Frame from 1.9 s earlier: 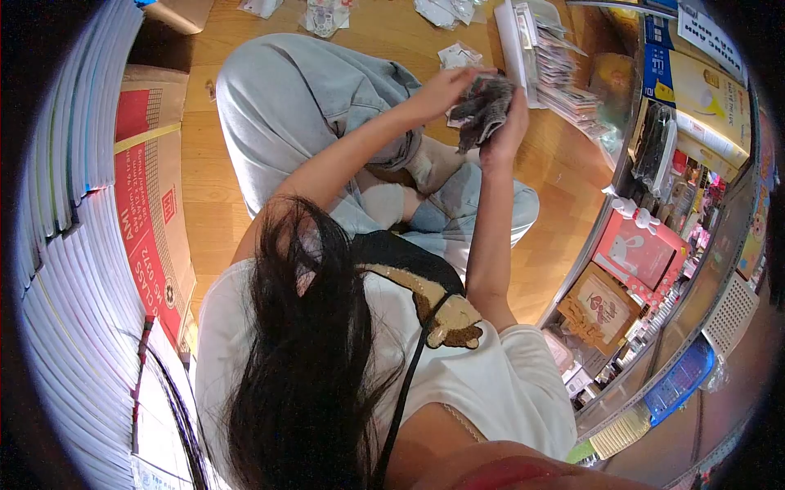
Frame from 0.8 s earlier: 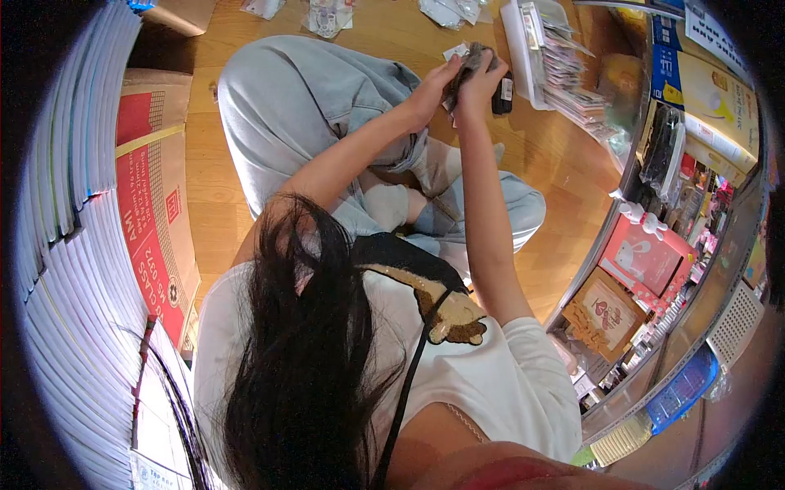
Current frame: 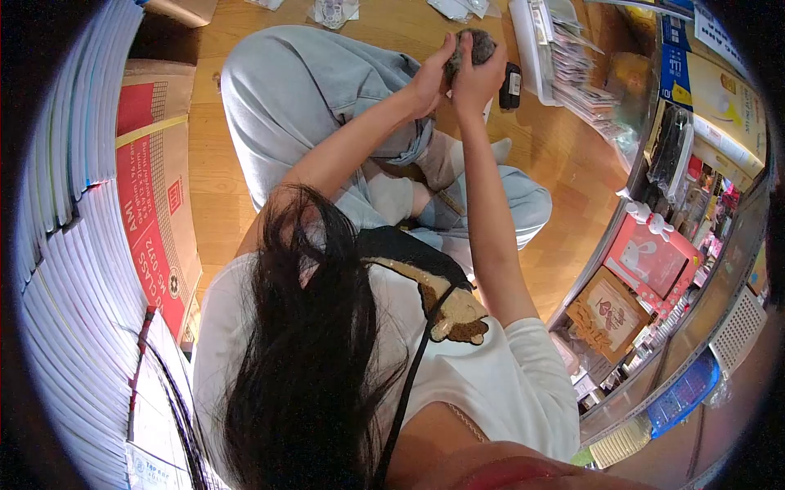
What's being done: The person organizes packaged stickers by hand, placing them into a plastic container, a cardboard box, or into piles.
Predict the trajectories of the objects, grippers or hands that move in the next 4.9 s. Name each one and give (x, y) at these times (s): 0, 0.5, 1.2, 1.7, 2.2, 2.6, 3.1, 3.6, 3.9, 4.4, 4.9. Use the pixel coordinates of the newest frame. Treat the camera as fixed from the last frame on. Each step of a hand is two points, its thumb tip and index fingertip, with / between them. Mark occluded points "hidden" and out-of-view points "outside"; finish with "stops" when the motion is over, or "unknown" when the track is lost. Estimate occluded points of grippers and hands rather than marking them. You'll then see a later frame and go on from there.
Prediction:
gray cleaning cloth: (472, 49) (476, 67) (486, 77) (536, 134) hidden hidden hidden hidden hidden hidden hidden
black mesh pouch: (412, 251) (412, 251) (412, 251) (412, 251) (412, 251) (401, 277) (405, 297) (406, 291) (401, 289) (402, 302) (407, 310)
left hand: (446, 32)/(477, 48) (459, 37)/(477, 46) (468, 64)/(478, 75) (489, 71)/(479, 68) (443, 227)/(437, 213) (408, 273)/(404, 250) (403, 320)/(407, 264) (394, 307)/(406, 261) (395, 311)/(408, 265) (399, 304)/(411, 292) (450, 316)/(456, 293)
right hand: (465, 36)/(481, 40) (483, 52)/(491, 49) (487, 59)/(494, 61) (547, 118)/(558, 127) (474, 247)/(463, 237) (448, 300)/(447, 272) (446, 336)/(467, 308) (459, 330)/(470, 309) (461, 294)/(447, 279) (448, 335)/(461, 302) (445, 337)/(463, 304)

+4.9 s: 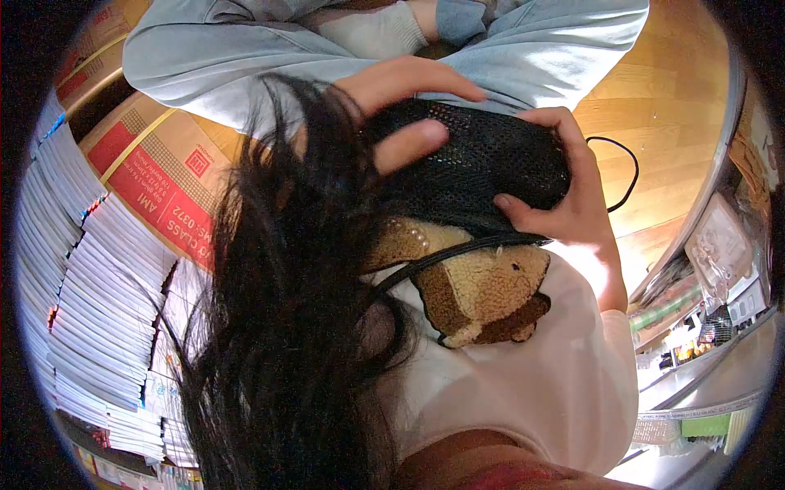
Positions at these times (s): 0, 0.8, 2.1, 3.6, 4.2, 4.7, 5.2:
black mesh pouch: (472, 165) (479, 188) (475, 198) (461, 85) stops
left hand: (443, 138)/(465, 93) (430, 216)/(481, 209) (410, 231)/(473, 231) unknown
right hand: (500, 194)/(519, 120) (505, 243)/(526, 186) (509, 263)/(521, 213) unknown

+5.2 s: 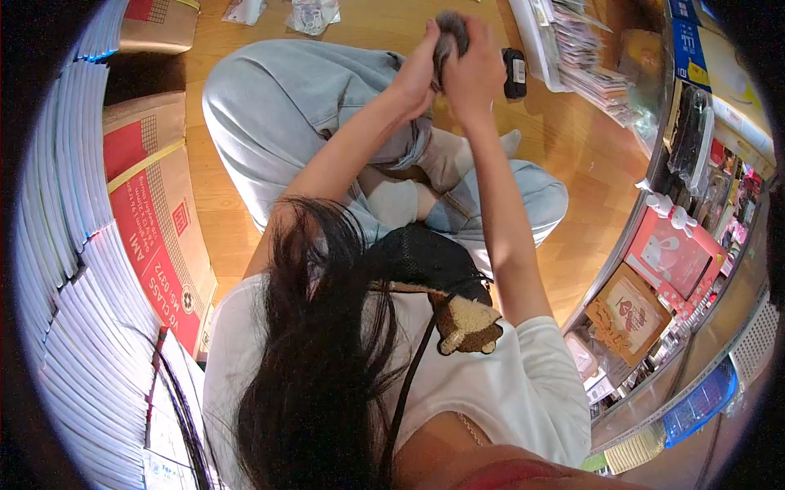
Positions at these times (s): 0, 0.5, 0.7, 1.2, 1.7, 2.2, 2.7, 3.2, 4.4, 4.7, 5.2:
gray cleaning cloth: (449, 39) (438, 35) (431, 39) (454, 54) (441, 57) (432, 67) (425, 83) (428, 75) (476, 122) (541, 141) (544, 140)
white-backed sticker packet: hidden hidden hidden hidden hidden (437, 40) (433, 45) (433, 47) (494, 95) (498, 105) (506, 121)
left hand: (426, 21)/(460, 25) (417, 16)/(456, 20) (413, 20)/(449, 26) (427, 19)/(463, 36) (420, 23)/(460, 32) (416, 16)/(460, 25) (414, 20)/(453, 25) (415, 12)/(458, 17) (494, 116)/(477, 65) (535, 150)/(549, 116) (538, 159)/(558, 131)
right hand: (447, 39)/(457, 20) (447, 37)/(449, 18) (433, 39)/(440, 22) (442, 57)/(462, 38) (435, 61)/(451, 42) (425, 77)/(439, 56) (425, 82)/(436, 62) (417, 79)/(433, 56) (542, 124)/(508, 98) (547, 144)/(526, 110) (564, 155)/(540, 116)

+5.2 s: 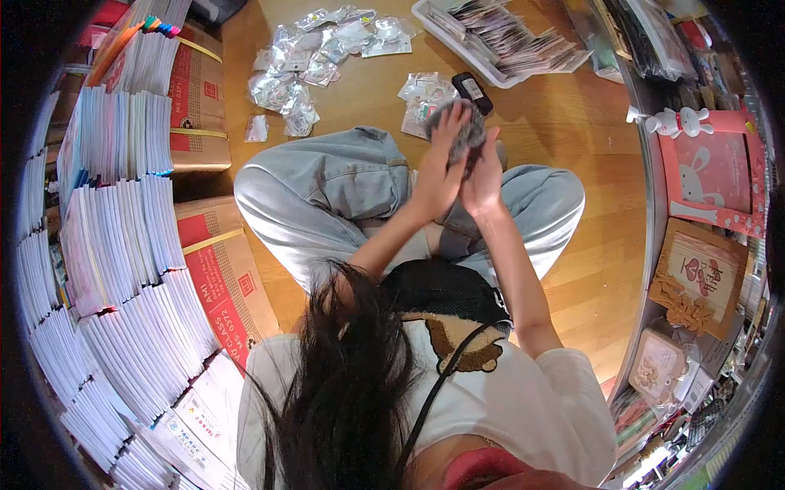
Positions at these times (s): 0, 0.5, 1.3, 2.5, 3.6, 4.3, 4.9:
gray cleaning cloth: (457, 127) (446, 103) (437, 114) (323, 103) (267, 118) (386, 93) (445, 129)
pink sticker packet: hidden hidden hidden (281, 74) (302, 73) (383, 135) hidden
left hand: (465, 147)/(464, 112) (448, 114)/(438, 87) (440, 129)/(423, 95) (313, 93)/(325, 94) (248, 122)/(261, 113) (391, 90)/(387, 64) (455, 140)/(438, 109)
right hand: (495, 130)/(459, 112) (477, 140)/(444, 123) (470, 133)/(437, 120) (446, 101)/(457, 81) (343, 60)/(344, 67) (403, 135)/(405, 110) (484, 123)/(452, 98)

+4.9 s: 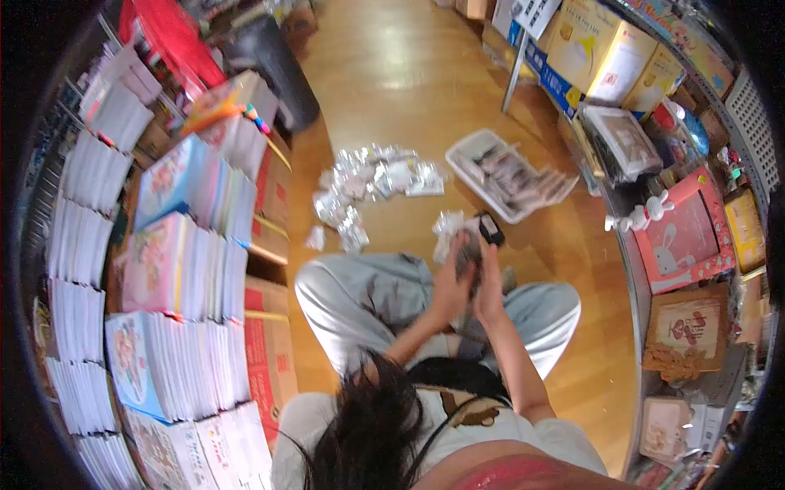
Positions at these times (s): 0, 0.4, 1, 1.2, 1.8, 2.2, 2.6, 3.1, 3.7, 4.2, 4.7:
gray cleaning cloth: (465, 254) (459, 241) (464, 256) (451, 222) (447, 215) (452, 232) (427, 233) (459, 225) (473, 255) (460, 259) (452, 258)
pink sticker packet: hidden hidden hidden hidden (478, 259) (479, 244) (464, 253) (467, 248) hidden hidden (454, 274)
left hand: (471, 261)/(461, 240) (463, 243)/(459, 230) (474, 260)/(462, 235) (458, 230)/(454, 216) (454, 226)/(450, 214) (463, 239)/(461, 231) (420, 226)/(430, 225) (465, 228)/(462, 212) (474, 268)/(473, 239) (461, 275)/(464, 244) (455, 260)/(459, 240)
right hand: (490, 248)/(470, 232) (482, 252)/(467, 236) (480, 252)/(466, 238) (468, 262)/(469, 246) (464, 271)/(463, 256) (470, 260)/(466, 245) (477, 255)/(472, 245) (469, 264)/(459, 246) (498, 253)/(472, 240) (486, 250)/(464, 247) (462, 246)/(452, 260)

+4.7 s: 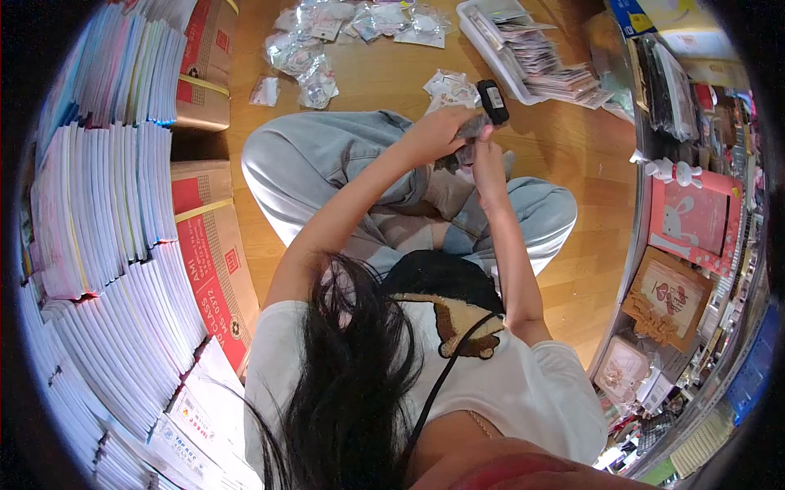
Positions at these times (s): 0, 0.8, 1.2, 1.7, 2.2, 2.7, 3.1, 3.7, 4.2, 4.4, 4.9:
gray cleaning cloth: (464, 135) (362, 77) (270, 76) (258, 90) (404, 92) (467, 127) (495, 138) (490, 123) (486, 146) (484, 139) (480, 147)
pink sticker packet: (466, 157) (426, 113) (426, 113) (426, 113) hidden hidden hidden hidden hidden hidden hidden
clear sticker packet: hidden (294, 88) (292, 91) (289, 94) (418, 101) (479, 130) (514, 151) (550, 174) (524, 177) (514, 179) (516, 196)
left hand: (467, 138)/(478, 114) (354, 57)/(362, 65) (242, 77)/(255, 70) (229, 102)/(238, 87) (434, 104)/(414, 67) (485, 136)/(470, 103) (505, 152)/(496, 137) (504, 128)/(492, 109) (482, 155)/(487, 131) (498, 140)/(479, 138) (491, 148)/(475, 130)
right hand: (486, 125)/(459, 135) (464, 106)/(480, 85) (321, 87)/(311, 58) (311, 71)/(318, 58) (431, 86)/(410, 76) (499, 137)/(472, 117) (529, 151)/(494, 127) (521, 158)/(498, 138) (509, 158)/(490, 143) (495, 155)/(475, 141) (500, 157)/(484, 146)

